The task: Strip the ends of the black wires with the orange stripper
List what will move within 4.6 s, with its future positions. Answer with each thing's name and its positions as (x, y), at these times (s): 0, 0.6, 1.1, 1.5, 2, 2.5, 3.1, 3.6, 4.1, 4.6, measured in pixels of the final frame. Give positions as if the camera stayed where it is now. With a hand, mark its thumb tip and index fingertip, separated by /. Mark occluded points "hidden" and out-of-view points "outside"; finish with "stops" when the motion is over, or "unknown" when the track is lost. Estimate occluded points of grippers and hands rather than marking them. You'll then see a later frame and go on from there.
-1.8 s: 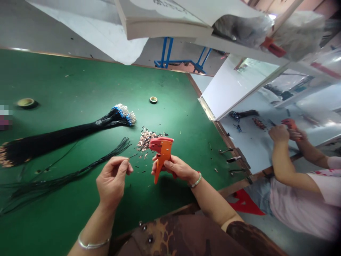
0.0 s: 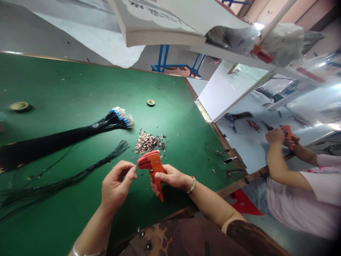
orange wire stripper: (154, 169) (154, 168) (154, 168) (154, 168) (159, 161) (154, 171) stops
left hand: (136, 168)/(136, 172) (136, 168)/(135, 172) (136, 168)/(136, 172) (137, 168)/(137, 172) (130, 165)/(129, 166) (136, 168)/(134, 168) stops
right hand: (156, 176)/(154, 182) (152, 177)/(154, 182) (149, 178)/(153, 178) (148, 179)/(151, 176) (159, 170)/(152, 171) (157, 185)/(149, 184) (156, 182)/(151, 185) (155, 183)/(152, 187) (154, 184)/(155, 189) (151, 179)/(153, 182)

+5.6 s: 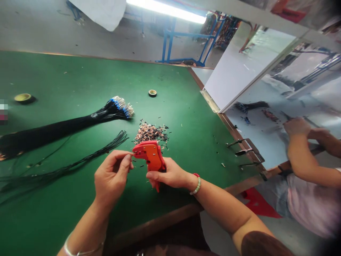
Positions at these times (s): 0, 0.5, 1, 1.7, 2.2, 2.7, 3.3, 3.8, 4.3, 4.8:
short black wire piece: (133, 154) (132, 156) (130, 155) (130, 159) (130, 159) (130, 157) (132, 159) stops
left hand: (131, 156)/(132, 157) (127, 158)/(130, 163) (124, 157)/(126, 167) (126, 159)/(129, 172) (127, 159)/(131, 169) (127, 159)/(130, 166) (126, 160)/(128, 170) stops
right hand: (145, 176)/(152, 177) (151, 178)/(150, 178) (150, 183)/(149, 181) (150, 178)/(154, 185) (148, 175)/(153, 181) (146, 179)/(152, 181) (151, 180)/(151, 183) (152, 173)/(150, 181) (157, 169)/(145, 179) (160, 163)/(148, 180)

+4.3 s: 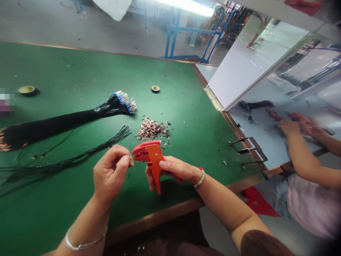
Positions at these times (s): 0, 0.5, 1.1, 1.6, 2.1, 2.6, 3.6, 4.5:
orange wire stripper: (154, 159) (155, 159) (156, 159) (157, 159) (158, 158) (161, 155) (169, 142) (164, 145)
short black wire piece: (133, 155) (134, 155) (134, 157) (134, 157) (134, 156) (136, 153) (151, 161) (151, 161)
left hand: (127, 155)/(131, 163) (129, 156)/(132, 164) (130, 157)/(132, 166) (129, 156)/(132, 166) (130, 155)/(134, 165) (128, 152)/(134, 154) (148, 159)/(148, 170) (150, 158)/(148, 170)
right hand: (160, 163)/(148, 174) (163, 158)/(151, 175) (159, 167)/(154, 176) (157, 170)/(157, 177) (153, 169)/(155, 175) (153, 165)/(156, 167) (153, 159)/(157, 154) (151, 161)/(155, 159)

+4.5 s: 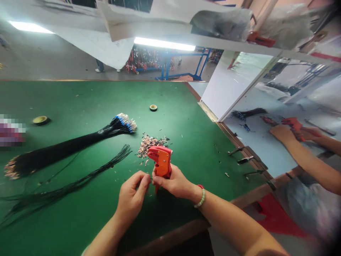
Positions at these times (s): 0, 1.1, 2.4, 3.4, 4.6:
orange wire stripper: (163, 161) (161, 162) (165, 150) (154, 168) (155, 169)
short black wire piece: (151, 178) (152, 179) (136, 166) (143, 176) hidden
left hand: (150, 176)/(148, 188) (151, 176)/(148, 191) (138, 168)/(135, 166) (141, 178)/(143, 179) (144, 182)/(148, 178)
right hand: (151, 179)/(155, 177) (150, 182)/(158, 179) (161, 162)/(160, 159) (149, 196)/(146, 187) (147, 192)/(152, 188)

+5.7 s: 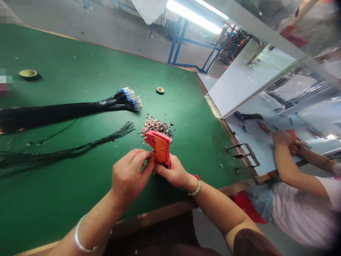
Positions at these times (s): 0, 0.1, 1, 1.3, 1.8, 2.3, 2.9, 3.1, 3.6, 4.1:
orange wire stripper: (160, 148) (160, 148) (160, 150) (160, 149) (182, 133) (198, 129) (208, 127) (204, 126) (214, 126) (214, 125)
left hand: (150, 155)/(152, 158) (150, 155)/(152, 158) (152, 157)/(152, 159) (152, 156)/(152, 159) (149, 153)/(149, 156) (149, 163)/(141, 142) (172, 200)/(180, 175) (170, 197)/(179, 172) (182, 190)/(186, 165) (178, 131)/(176, 121)
right hand: (151, 166)/(153, 166) (151, 167)/(153, 166) (151, 165)/(157, 169) (151, 164)/(159, 168) (170, 144)/(169, 149) (191, 133)/(190, 131) (196, 131)/(194, 128) (192, 132)/(190, 129) (200, 128)/(201, 126) (200, 128)/(201, 125)

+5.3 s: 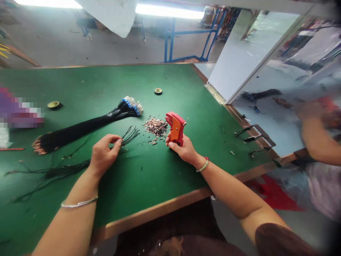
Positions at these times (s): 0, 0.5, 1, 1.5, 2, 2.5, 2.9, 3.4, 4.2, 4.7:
orange wire stripper: (176, 129) (173, 133) (168, 132) (151, 129) (143, 135) (141, 138) (145, 137) (151, 135) (168, 127) (189, 116)
thin bunch of loose black wires: (87, 163) (91, 166) (92, 167) (88, 167) (82, 169) (89, 168) (92, 166) (93, 165) (91, 160) (80, 162)
left hand: (120, 140)/(120, 141) (125, 145)/(123, 144) (121, 142)/(122, 138) (121, 141)/(123, 138) (121, 141)/(125, 138) (126, 140)/(129, 140) (126, 140)/(128, 142) (125, 140)/(127, 144) (101, 159)/(98, 164) (88, 161)/(81, 168)
right hand: (168, 144)/(168, 138) (164, 148)/(164, 142) (160, 148)/(159, 142) (138, 143)/(142, 137) (131, 151)/(136, 144) (130, 156)/(133, 150) (134, 153)/(137, 148) (142, 151)/(145, 146) (158, 138)/(159, 135) (178, 123)/(181, 120)

